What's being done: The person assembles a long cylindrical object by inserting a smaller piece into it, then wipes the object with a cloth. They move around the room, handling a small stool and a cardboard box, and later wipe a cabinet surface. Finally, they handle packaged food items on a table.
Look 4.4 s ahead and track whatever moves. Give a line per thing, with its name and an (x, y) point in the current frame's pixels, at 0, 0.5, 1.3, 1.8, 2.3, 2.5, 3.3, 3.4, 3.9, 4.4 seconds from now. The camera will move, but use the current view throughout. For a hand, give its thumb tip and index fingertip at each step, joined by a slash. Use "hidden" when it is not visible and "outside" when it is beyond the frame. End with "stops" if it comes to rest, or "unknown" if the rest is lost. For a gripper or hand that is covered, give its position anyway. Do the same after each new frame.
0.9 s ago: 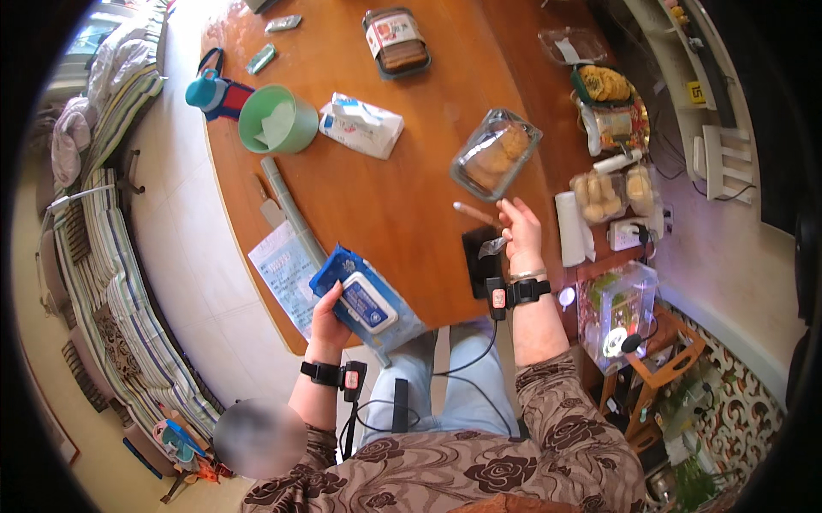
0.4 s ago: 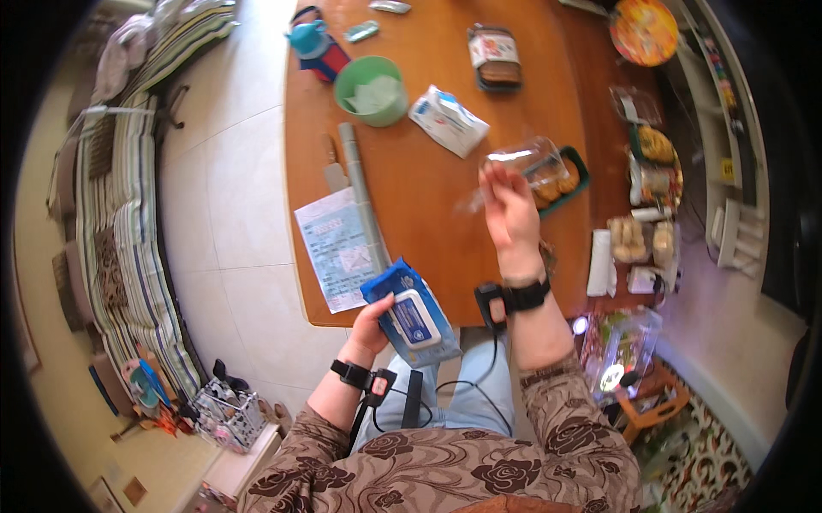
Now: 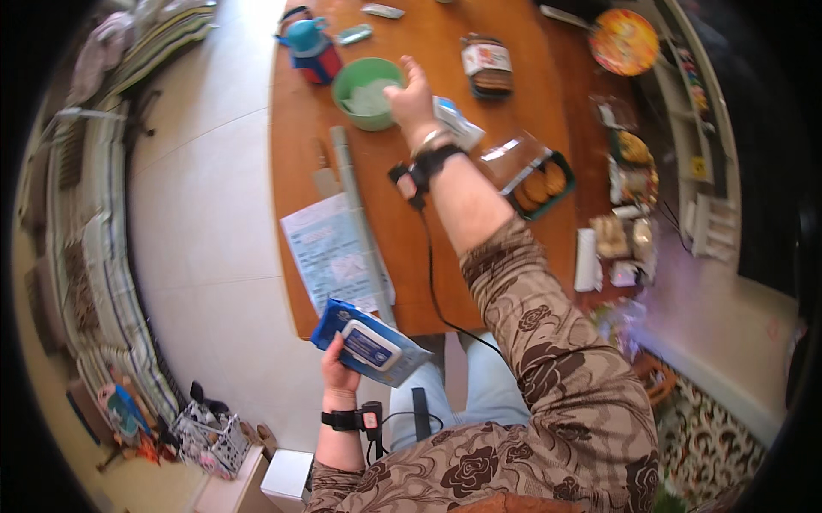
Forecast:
blue wet wipes pack: (370, 344) (410, 258) stops
clear plastic tray lid: (512, 160) (511, 160) (540, 182) (538, 183) (538, 187) (540, 191) (522, 179) stops
dark green tray of round brown biscuits: (541, 186) (541, 186) (535, 191) (535, 192) (537, 196) (539, 198) (521, 184) stops
tan stick with white tip: (533, 230) (533, 230) (533, 230) (533, 230) (533, 230) (533, 230) (531, 228) (530, 226) (588, 292) (674, 257)
left hand: (338, 330)/(353, 319) (391, 237)/(372, 235) (493, 187)/(491, 189) (497, 186)/(493, 191) (499, 183)/(495, 195) (500, 183)/(496, 195) (458, 203)/(456, 212) (481, 241)/(469, 242) (504, 291)/(500, 252) (541, 270)/(546, 243)
right hand: (390, 92)/(404, 64) (494, 186)/(487, 187) (572, 169)/(570, 166) (563, 161)/(556, 166) (565, 168)/(560, 170) (565, 172)/(561, 171) (525, 238)/(534, 234) (517, 241)/(528, 237) (563, 305)/(569, 304) (649, 261)/(650, 263)

